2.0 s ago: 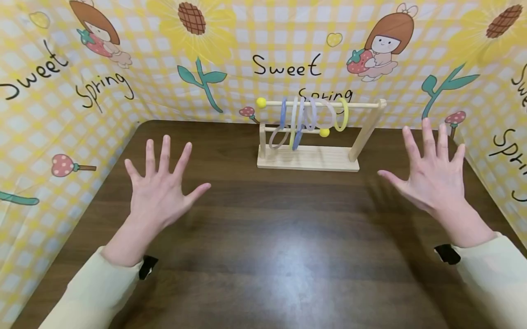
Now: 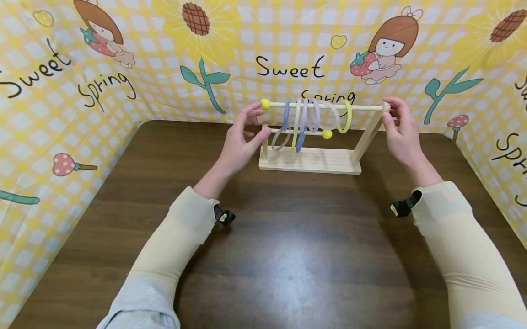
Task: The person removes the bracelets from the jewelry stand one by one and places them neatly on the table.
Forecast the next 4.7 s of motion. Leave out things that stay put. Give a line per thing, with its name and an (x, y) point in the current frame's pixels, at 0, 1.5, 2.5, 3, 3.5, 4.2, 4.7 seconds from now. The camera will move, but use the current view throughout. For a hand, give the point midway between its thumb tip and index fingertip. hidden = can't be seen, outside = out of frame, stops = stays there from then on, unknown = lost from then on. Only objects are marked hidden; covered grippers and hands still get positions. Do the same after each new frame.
blue bracelet: (287, 115) (287, 113) (282, 102) (263, 100) (234, 105) (194, 116) (189, 135)
left hand: (257, 119) (278, 124) (272, 115) (253, 112) (223, 114) (177, 121) (169, 131)

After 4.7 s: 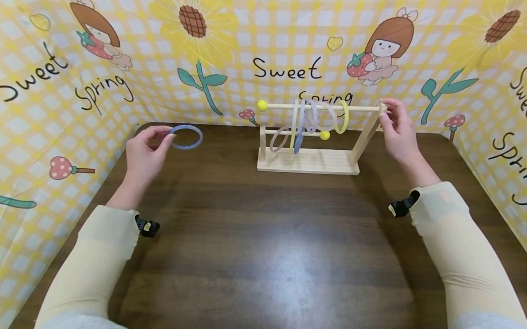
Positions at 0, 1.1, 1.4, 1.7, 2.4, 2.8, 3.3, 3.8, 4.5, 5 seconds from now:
blue bracelet: (186, 137) (206, 182) (207, 185) (208, 186) stops
left hand: (166, 133) (196, 170) (198, 173) (200, 175) (201, 176) (207, 169) (231, 147) (258, 135) (277, 125) (285, 124)

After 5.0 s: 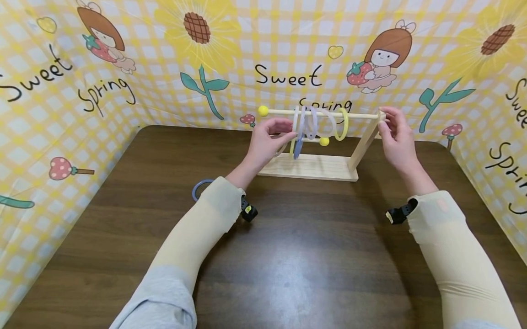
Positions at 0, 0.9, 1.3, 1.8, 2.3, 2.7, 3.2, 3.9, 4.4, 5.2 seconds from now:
white bracelet: (295, 122) (294, 118) (283, 115) (269, 117) (255, 112) (244, 117) (227, 119) (225, 146) (232, 167) (238, 183)
left hand: (286, 129) (283, 129) (274, 126) (260, 128) (247, 124) (234, 129) (216, 131) (204, 140) (216, 159) (229, 172)

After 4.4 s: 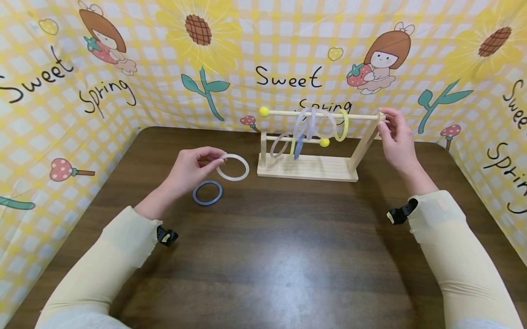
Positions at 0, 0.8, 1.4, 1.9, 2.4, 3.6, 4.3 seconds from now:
white bracelet: (233, 167) (238, 184) (236, 190) stops
left hand: (217, 159) (230, 173) (234, 179) (238, 183) (237, 183) (273, 135) (285, 126)

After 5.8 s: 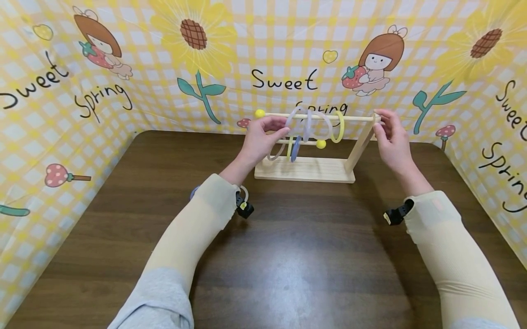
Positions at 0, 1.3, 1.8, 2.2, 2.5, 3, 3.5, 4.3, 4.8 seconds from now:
translucent lavender bracelet: (293, 120) (257, 111) (238, 115) (233, 127) (233, 135) (244, 158) (265, 182) (270, 194) (267, 197)
left hand: (280, 127) (243, 118) (223, 121) (215, 131) (212, 138) (223, 155) (252, 173) (262, 182) (261, 186)

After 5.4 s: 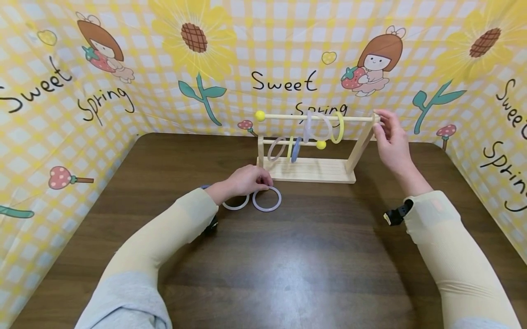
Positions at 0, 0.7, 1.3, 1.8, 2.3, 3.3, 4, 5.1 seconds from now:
translucent pale purple bracelet: (307, 127) (307, 127) (307, 127) (307, 127) (307, 127) (315, 126) (312, 126) (280, 118)
left hand: (261, 187) (261, 167) (279, 136) (290, 132) (295, 133) (310, 131) (307, 136) (275, 127)

